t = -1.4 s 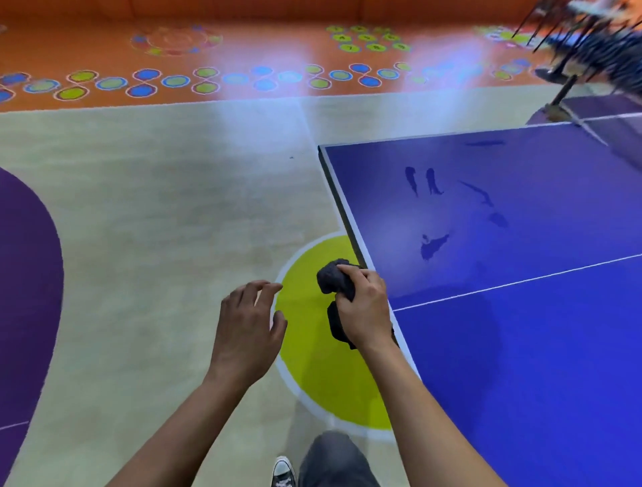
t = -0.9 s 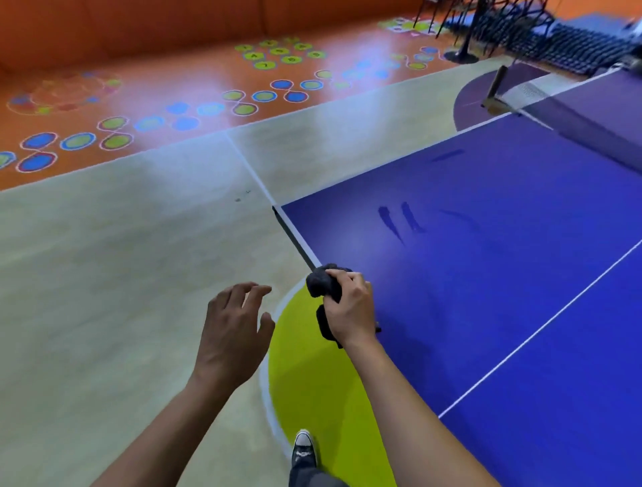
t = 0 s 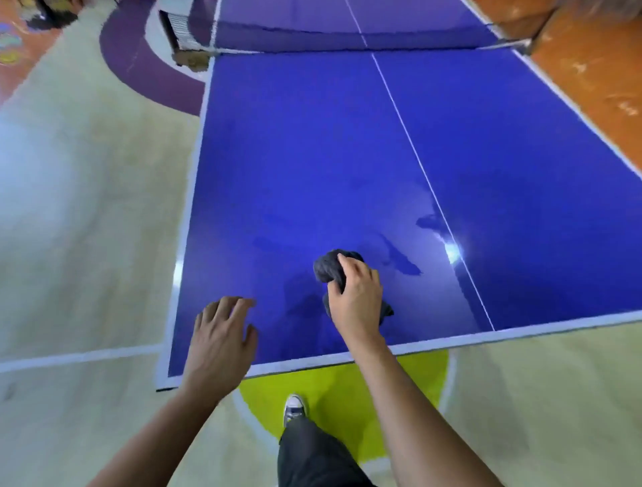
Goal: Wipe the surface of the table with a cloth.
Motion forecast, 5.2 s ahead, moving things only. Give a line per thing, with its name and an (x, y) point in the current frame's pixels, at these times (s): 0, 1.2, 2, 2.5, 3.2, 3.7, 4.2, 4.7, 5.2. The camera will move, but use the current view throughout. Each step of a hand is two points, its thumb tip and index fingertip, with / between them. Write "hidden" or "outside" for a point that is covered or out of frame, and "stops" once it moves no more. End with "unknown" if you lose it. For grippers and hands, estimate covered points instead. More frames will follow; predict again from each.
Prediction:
dark grey and yellow cloth: (343, 281) (278, 335) (464, 310) (444, 318) (246, 348) (188, 332) (274, 300) (383, 285) (456, 275)
left hand: (250, 328)/(252, 309) (222, 297)/(240, 298) (314, 282)/(335, 274) (314, 282)/(335, 275) (300, 282)/(322, 275) (196, 281)/(217, 284) (283, 243)/(298, 242) (368, 226)/(383, 221) (369, 225)/(384, 220)
right hand: (335, 282)/(342, 259) (266, 319)/(291, 320) (456, 291)/(482, 298) (437, 300)/(462, 305) (243, 332)/(268, 339) (189, 313)/(212, 314) (270, 285)/(293, 285) (378, 271)/(401, 272) (449, 263)/(471, 262)

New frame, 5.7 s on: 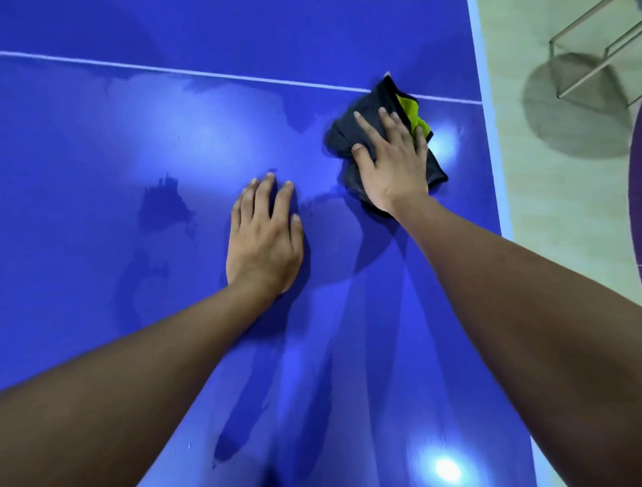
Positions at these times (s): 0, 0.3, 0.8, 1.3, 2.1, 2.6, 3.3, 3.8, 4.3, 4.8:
dark grey and yellow cloth: (384, 146) (371, 256) outside outside (314, 236) (360, 87) (302, 263) outside outside (246, 255)
left hand: (292, 217)/(283, 189) (282, 233)/(277, 197) outside outside (237, 240)/(244, 207) (242, 238)/(245, 204) (211, 293)/(224, 248) outside outside (89, 247)/(96, 208)
right hand: (359, 147)/(360, 116) (341, 264)/(340, 223) outside/(319, 482) outside (282, 232)/(294, 196) (337, 77)/(346, 54) (266, 266)/(271, 224) outside outside/(170, 471) (213, 247)/(235, 210)

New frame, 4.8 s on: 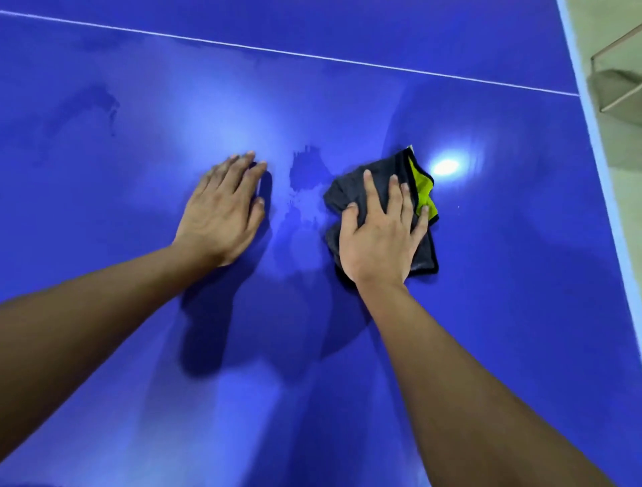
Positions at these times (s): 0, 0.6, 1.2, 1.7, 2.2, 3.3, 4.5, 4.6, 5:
dark grey and yellow cloth: (383, 216) (395, 60) (324, 148) (305, 410) outside (297, 102) (229, 230) (215, 274) outside
left hand: (256, 200)/(254, 168) (253, 165)/(249, 133) (249, 161)/(245, 138) (199, 377)/(202, 332) (188, 452)/(189, 392) (175, 166)/(175, 140) (137, 215)/(153, 193) (108, 264)/(129, 235) (15, 450)/(48, 393)
right hand: (357, 207)/(374, 176) (374, 47)/(388, 29) (297, 155)/(294, 124) (268, 430)/(261, 380) outside (272, 95)/(280, 70) (192, 235)/(198, 198) (175, 281)/(183, 240) outside/(101, 478)

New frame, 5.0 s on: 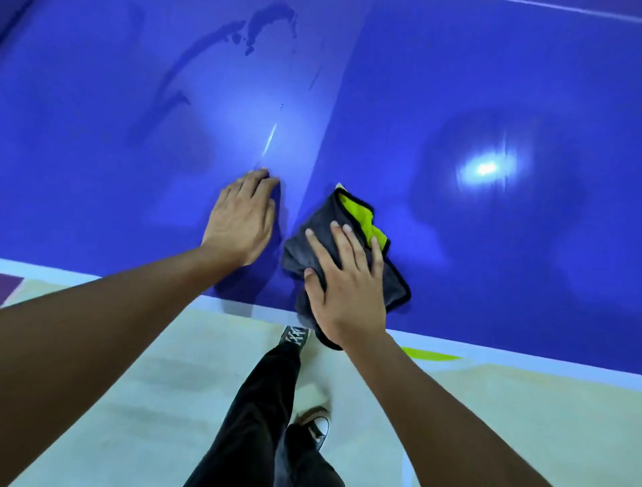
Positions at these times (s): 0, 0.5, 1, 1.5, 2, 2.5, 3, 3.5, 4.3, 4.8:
dark grey and yellow cloth: (344, 264) (346, 214) (293, 246) (374, 221) (417, 134) (434, 40) (436, 20) (628, 46) (485, 21) (410, 21)
left hand: (270, 202)/(271, 187) (193, 250)/(187, 222) (192, 250)/(187, 223) (249, 229)/(249, 214) (330, 140)/(322, 133) (377, 40)/(368, 37) (418, 64)/(410, 45) (494, 96)/(481, 81) (418, 117)/(414, 93) (439, 143)/(436, 117)
right hand: (313, 270)/(315, 236) (321, 217)/(321, 186) (264, 245)/(276, 215) (351, 216)/(365, 186) (398, 124)/(409, 102) (420, 29)/(428, 13) (422, 10)/outside (624, 30)/(633, 19) (470, 11)/outside (395, 14)/outside

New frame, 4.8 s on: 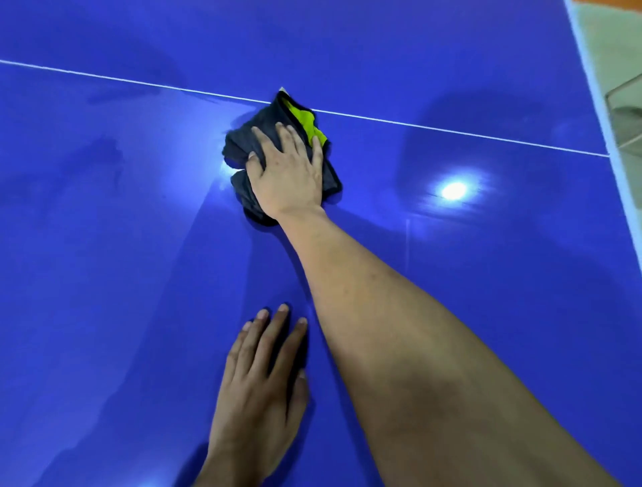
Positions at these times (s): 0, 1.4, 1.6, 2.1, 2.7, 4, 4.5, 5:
dark grey and yellow cloth: (281, 159) (236, 258) (245, 262) (621, 376) (539, 388) (429, 468) outside outside
left hand: (299, 369)/(299, 322) outside/(264, 446) outside/(265, 446) outside/(265, 446) outside outside outside outside
right hand: (255, 156)/(260, 130) (207, 272)/(216, 228) (218, 274)/(224, 232) (604, 365)/(619, 333) (519, 375)/(540, 341) (391, 460)/(421, 414) outside/(410, 453) outside

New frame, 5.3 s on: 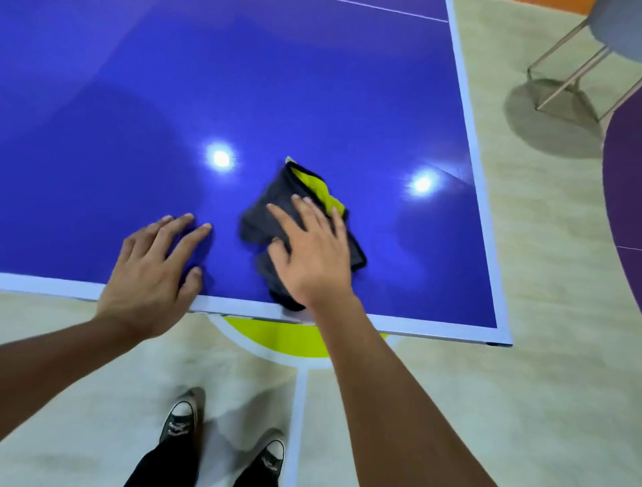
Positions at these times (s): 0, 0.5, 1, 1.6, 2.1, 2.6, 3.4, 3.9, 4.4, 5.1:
dark grey and yellow cloth: (302, 231) (460, 271) (287, 241) (59, 170) outside (58, 118) outside outside (69, 60) outside
left hand: (196, 266)/(199, 228) (195, 263)/(199, 228) (141, 257)/(160, 220) outside outside outside (19, 41)/(32, 24) (15, 35)/(34, 28) outside/(11, 17) outside
right hand: (280, 241)/(279, 210) (447, 264)/(461, 237) (259, 233)/(284, 205) (20, 169)/(42, 138) outside (29, 114)/(45, 84) outside outside (45, 53)/(64, 32) outside

